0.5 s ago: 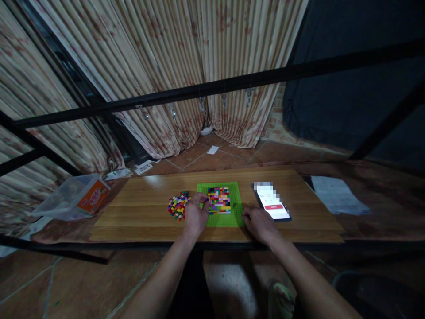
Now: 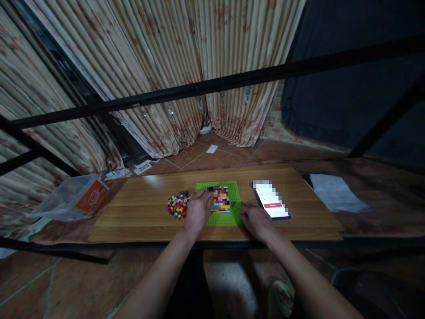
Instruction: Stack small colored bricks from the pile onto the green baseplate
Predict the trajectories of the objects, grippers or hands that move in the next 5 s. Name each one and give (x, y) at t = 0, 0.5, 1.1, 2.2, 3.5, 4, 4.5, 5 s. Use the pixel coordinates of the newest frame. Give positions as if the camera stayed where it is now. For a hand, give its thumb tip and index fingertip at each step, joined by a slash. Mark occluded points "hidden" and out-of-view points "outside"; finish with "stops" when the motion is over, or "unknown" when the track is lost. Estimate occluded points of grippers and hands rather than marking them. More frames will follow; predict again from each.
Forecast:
left hand: (211, 198)/(216, 198) (215, 198)/(219, 199) (211, 201)/(216, 195) (212, 205)/(218, 198) (163, 237)/(168, 229) (166, 227)/(169, 226) (165, 215)/(169, 212) (165, 214)/(169, 212)
right hand: (243, 214)/(242, 218) (243, 214)/(241, 218) (243, 215)/(241, 218) (243, 216)/(242, 219) (245, 247)/(241, 226) (245, 258)/(240, 227) (247, 259)/(244, 230) (189, 228)/(188, 225)

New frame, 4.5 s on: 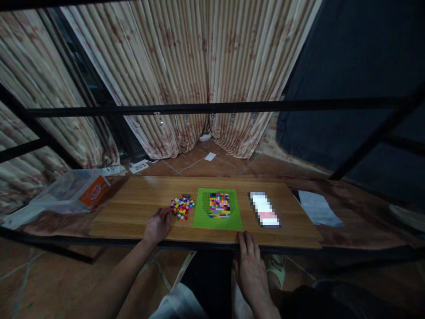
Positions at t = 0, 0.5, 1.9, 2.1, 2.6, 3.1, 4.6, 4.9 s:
right hand: (242, 261)/(240, 234) (193, 228)/(190, 225) (222, 206)/(219, 205) (223, 204)/(219, 203) (223, 203)/(219, 200) (221, 200)/(221, 199) (181, 220)/(177, 219) (183, 219)/(179, 220)

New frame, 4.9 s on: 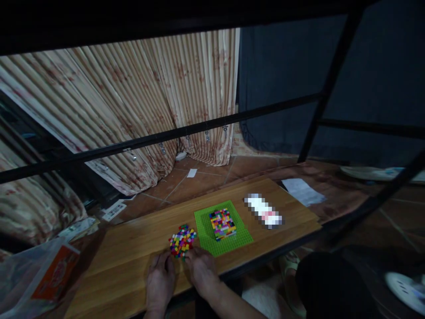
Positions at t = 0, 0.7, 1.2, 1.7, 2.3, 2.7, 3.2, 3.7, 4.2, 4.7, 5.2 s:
small pink brick: hidden hidden (190, 257) (189, 255) (190, 255) (208, 244) (224, 221) (225, 220) (224, 216) (224, 213) hidden
right hand: (190, 260)/(186, 263) (193, 259)/(187, 264) (192, 259)/(188, 265) (192, 259)/(188, 265) (193, 259)/(187, 264) (213, 247)/(206, 247) (227, 222)/(224, 222) (226, 220)/(224, 221) (226, 219)/(226, 217) (226, 219)/(226, 215) (201, 254)/(196, 254)

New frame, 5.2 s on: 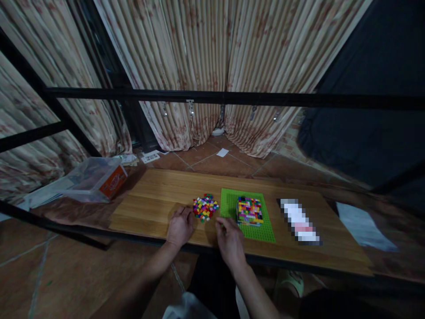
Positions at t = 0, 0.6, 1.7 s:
right hand: (220, 223)/(215, 220) (209, 219)/(206, 219) (215, 226)/(209, 225)

